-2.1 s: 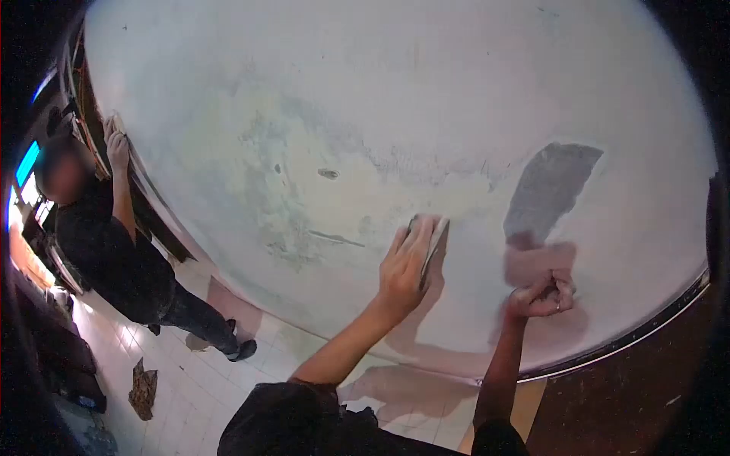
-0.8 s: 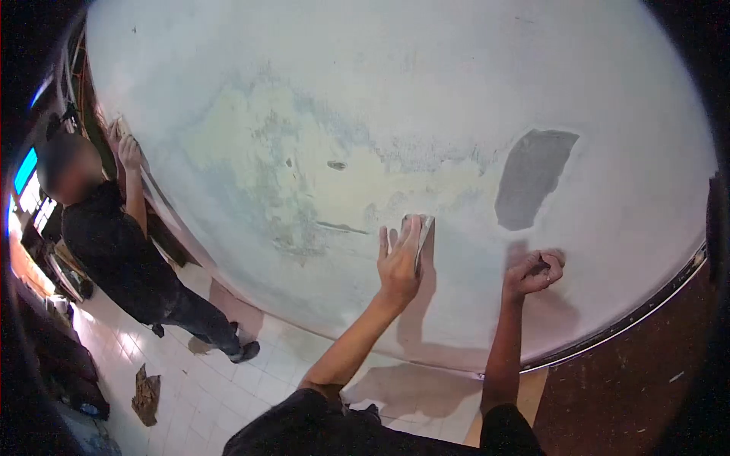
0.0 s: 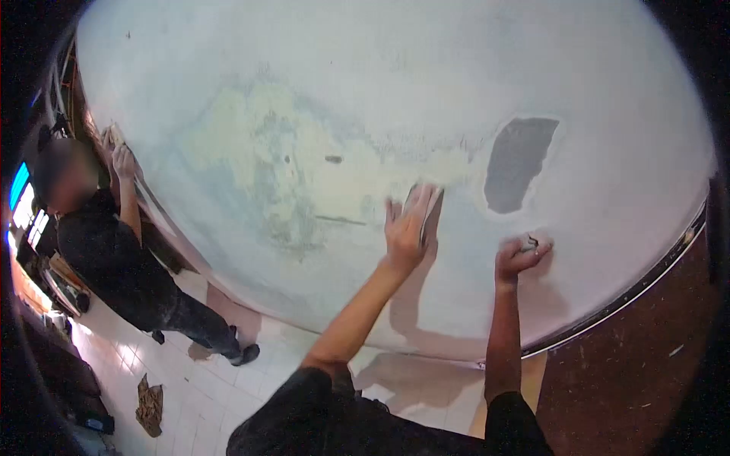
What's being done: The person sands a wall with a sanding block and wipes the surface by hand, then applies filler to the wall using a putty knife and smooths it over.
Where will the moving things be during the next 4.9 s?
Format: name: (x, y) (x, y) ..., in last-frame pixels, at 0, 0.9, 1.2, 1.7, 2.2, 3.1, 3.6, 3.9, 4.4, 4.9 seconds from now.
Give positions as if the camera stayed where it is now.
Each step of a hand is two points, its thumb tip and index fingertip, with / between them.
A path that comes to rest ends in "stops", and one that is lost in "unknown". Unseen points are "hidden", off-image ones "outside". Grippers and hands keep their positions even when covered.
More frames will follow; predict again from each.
folded dusty sandpaper pad: (427, 209) (436, 180) (436, 191) (438, 190) (421, 207) (419, 185) (422, 143) (410, 149) (413, 122) (376, 249)
left hand: (420, 217)/(422, 193) (439, 202)/(431, 166) (430, 202)/(435, 170) (431, 200)/(440, 172) (419, 213)/(428, 186) (415, 190)/(421, 167) (416, 163)/(420, 136) (406, 159)/(412, 129) (404, 141)/(416, 109) (361, 243)/(381, 236)
right hand: (523, 237)/(531, 237) (521, 237)/(529, 232) (523, 236)/(530, 232) (524, 235)/(529, 235) (522, 236)/(527, 233) (515, 231)/(523, 227) (508, 216)/(511, 214) (504, 213)/(506, 212) (506, 212)/(507, 212) (401, 255)/(399, 241)

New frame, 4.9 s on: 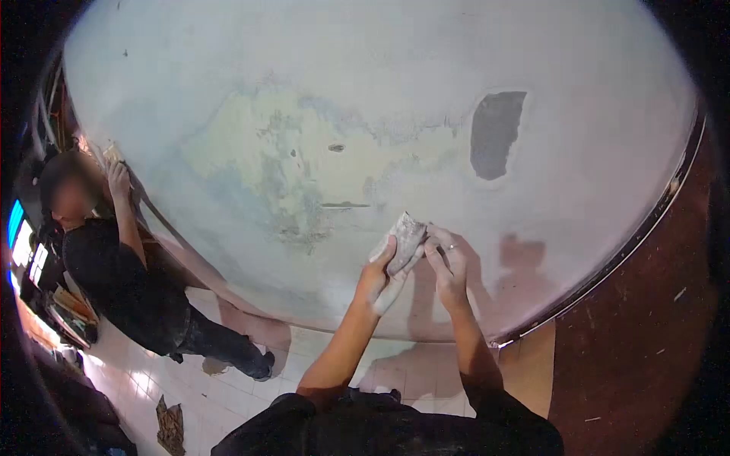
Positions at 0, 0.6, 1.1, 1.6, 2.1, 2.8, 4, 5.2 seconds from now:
folded dusty sandpaper pad: (403, 242) (397, 257) (431, 182) (430, 169) (427, 178) (431, 171) (431, 175) (428, 179)
left hand: (389, 238)/(405, 229) (387, 255)/(399, 249) (299, 195)/(291, 198) stops
right hand: (428, 244)/(424, 232) (391, 251)/(397, 241) (427, 177)/(427, 167) (424, 169)/(426, 156) (423, 173)/(424, 173) (427, 163)/(426, 164) (423, 165)/(427, 167) (422, 166)/(424, 173)

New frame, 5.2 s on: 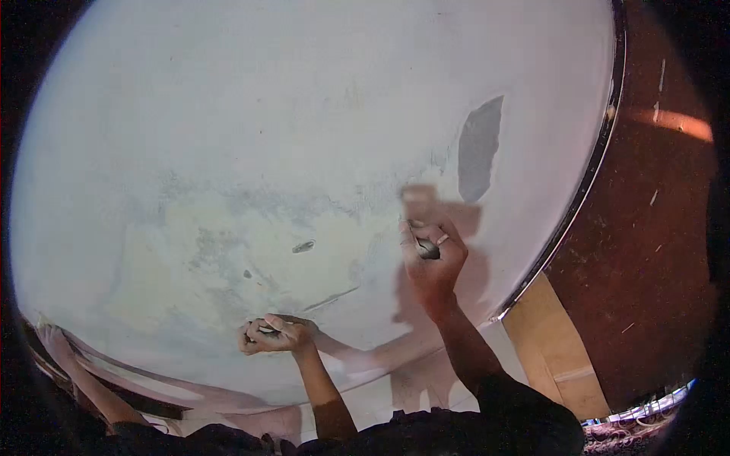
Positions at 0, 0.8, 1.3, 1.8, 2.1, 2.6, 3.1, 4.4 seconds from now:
folded dusty sandpaper pad: (421, 239) (418, 238) (418, 229) (421, 226) (428, 224) (441, 216) (451, 185) (450, 176)
right hand: (406, 227)/(412, 234) (402, 224)/(409, 233) (403, 220)/(412, 231) (404, 216)/(413, 228) (407, 219)/(417, 232) (419, 208)/(429, 224) (418, 174)/(433, 189) (433, 162)/(444, 178)

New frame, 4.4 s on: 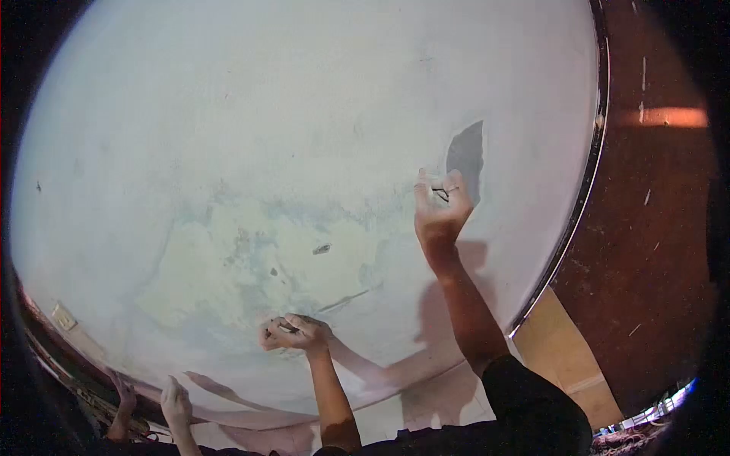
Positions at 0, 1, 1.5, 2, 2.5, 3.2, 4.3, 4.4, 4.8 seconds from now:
folded dusty sandpaper pad: (437, 190) (496, 321) (505, 349) (492, 324) (467, 280) (391, 254) (364, 271) (379, 257) (377, 255)
left hand: (287, 315)/(282, 321) (481, 275)/(477, 239) (439, 292)/(435, 262) (397, 368)/(399, 356) (247, 163)/(232, 149) (263, 164)/(233, 151) (245, 172)/(217, 162) (245, 174)/(217, 163) (221, 192)/(197, 180)
right hand: (423, 180)/(432, 193) (540, 399)/(542, 403) (496, 353)/(499, 347) (505, 387)/(504, 378) (460, 287)/(464, 261) (391, 252)/(415, 230) (369, 273)/(380, 251) (380, 264)/(393, 241) (382, 259)/(389, 236)

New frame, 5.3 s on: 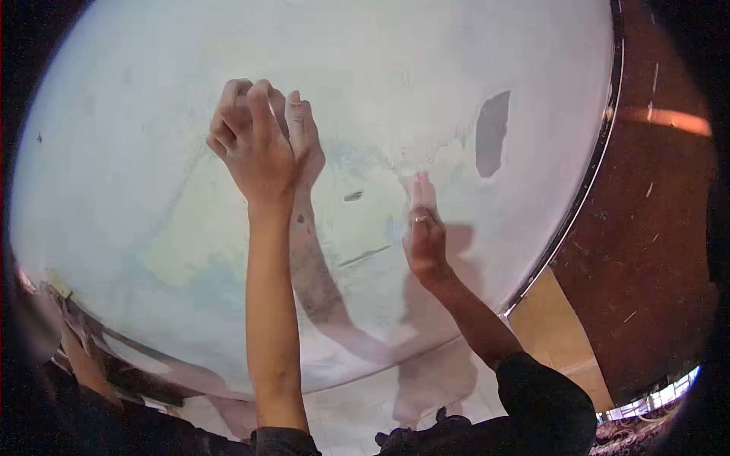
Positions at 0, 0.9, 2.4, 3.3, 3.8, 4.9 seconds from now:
folded dusty sandpaper pad: (414, 194) (399, 187) (389, 167) (456, 282) (474, 317) (463, 321)
left hand: (293, 101)/(273, 91) (286, 101)/(267, 97) (282, 100)/(254, 95) (368, 455)/outside (445, 341)/(438, 335) (451, 322)/(449, 328)
right hand: (416, 217)/(417, 181) (409, 208)/(396, 174) (404, 183)/(390, 151) (512, 386)/(518, 377) (476, 300)/(467, 290) (464, 319)/(451, 311)

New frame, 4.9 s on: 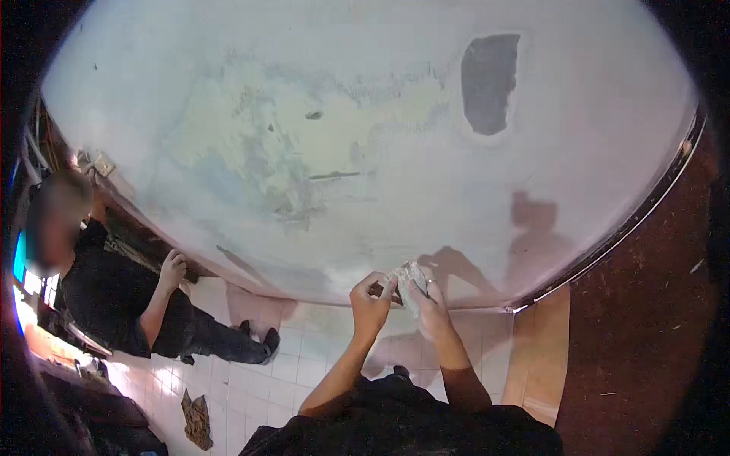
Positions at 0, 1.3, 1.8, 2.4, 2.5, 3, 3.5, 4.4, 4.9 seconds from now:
folded dusty sandpaper pad: (411, 285) (419, 102) (407, 104) (406, 106) (408, 104) (413, 110) (432, 88) (469, 92) (453, 102)
left hand: (395, 279)/(393, 284) (259, 182)/(255, 187) (268, 188)/(265, 196) (278, 204)/(275, 209) (273, 194)/(270, 199) (276, 190)/(270, 194) (280, 196)/(274, 199) (281, 175)/(277, 180) (275, 179)/(273, 185)
right hand: (410, 282)/(407, 269) (416, 108)/(418, 89) (406, 104)/(415, 86) (408, 105)/(415, 85) (406, 107)/(414, 86) (414, 108)/(421, 90) (429, 96)/(434, 74) (466, 93)/(473, 78) (450, 109)/(452, 90)

